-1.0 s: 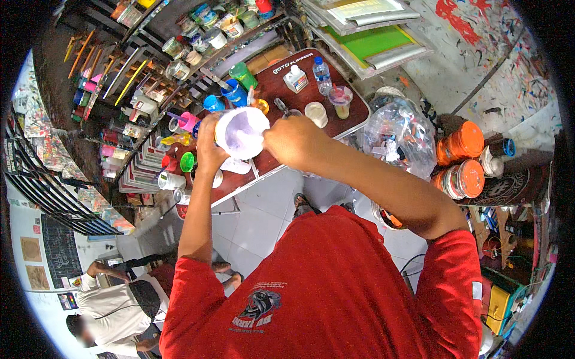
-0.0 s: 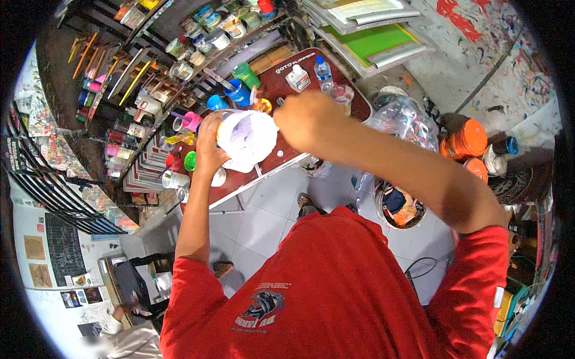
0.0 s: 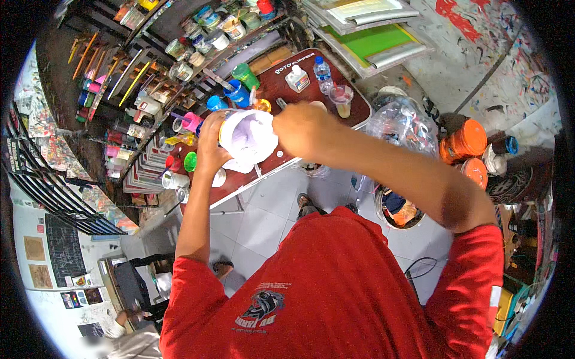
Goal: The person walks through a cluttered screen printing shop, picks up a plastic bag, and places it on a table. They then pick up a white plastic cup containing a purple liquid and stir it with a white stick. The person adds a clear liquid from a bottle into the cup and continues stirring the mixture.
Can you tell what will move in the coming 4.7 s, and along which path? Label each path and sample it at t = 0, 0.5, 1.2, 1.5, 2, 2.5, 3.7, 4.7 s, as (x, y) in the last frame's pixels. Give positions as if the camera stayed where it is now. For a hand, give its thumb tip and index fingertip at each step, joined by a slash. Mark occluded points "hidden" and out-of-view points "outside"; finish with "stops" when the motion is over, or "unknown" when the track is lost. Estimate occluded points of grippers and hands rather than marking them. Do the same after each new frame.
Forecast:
white plastic cup of lilac ink: (247, 136) (249, 144) (241, 140) (241, 142) (249, 149) (235, 139) (251, 143) (246, 140)
ink-coated stirring stick: (268, 132) (277, 140) (257, 141) (265, 139) (276, 135) (275, 138) (272, 140) (266, 136)
left hand: (242, 144)/(224, 118) (243, 151)/(224, 124) (242, 162)/(227, 123) (244, 166)/(231, 124) (242, 155)/(227, 124) (229, 143)/(211, 122) (245, 149)/(232, 123) (242, 142)/(226, 117)
right hand: (280, 133)/(288, 134) (284, 143)/(287, 145) (275, 149)/(279, 143) (276, 151)/(280, 144) (284, 144)/(294, 140) (282, 145)/(293, 150) (278, 143)/(285, 144) (275, 134)/(284, 140)

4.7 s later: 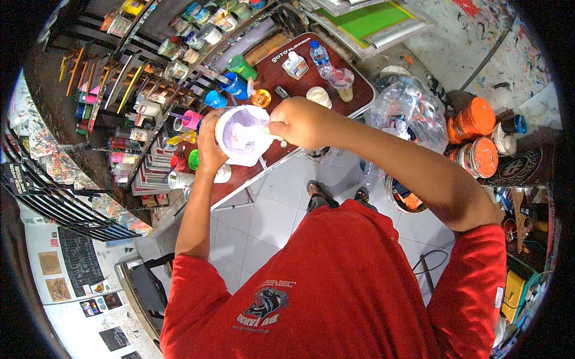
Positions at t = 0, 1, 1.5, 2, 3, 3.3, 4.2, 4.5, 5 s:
white plastic cup of lilac ink: (243, 135) (239, 128) (243, 127) (240, 121) (250, 120) (258, 127) (258, 133) (264, 128) (267, 136)
ink-coated stirring stick: (262, 130) (246, 127) (266, 124) hidden hidden hidden (259, 109) (264, 107) (269, 117)
left hand: (240, 137)/(221, 113) (246, 143)/(224, 110) (241, 134)/(215, 111) (247, 141)/(221, 108) (245, 149)/(233, 103) (243, 162)/(247, 111) (271, 141)/(253, 134) (275, 136)/(257, 129) (279, 144)/(258, 138)
right hand: (271, 128)/(281, 132) (272, 127)/(274, 122) (274, 123)/(283, 136) (269, 133)/(271, 128) (283, 96)/(282, 94) (275, 101)/(271, 95) (406, 100)/(369, 81) (430, 141)/(403, 118) (424, 272)/(417, 257)

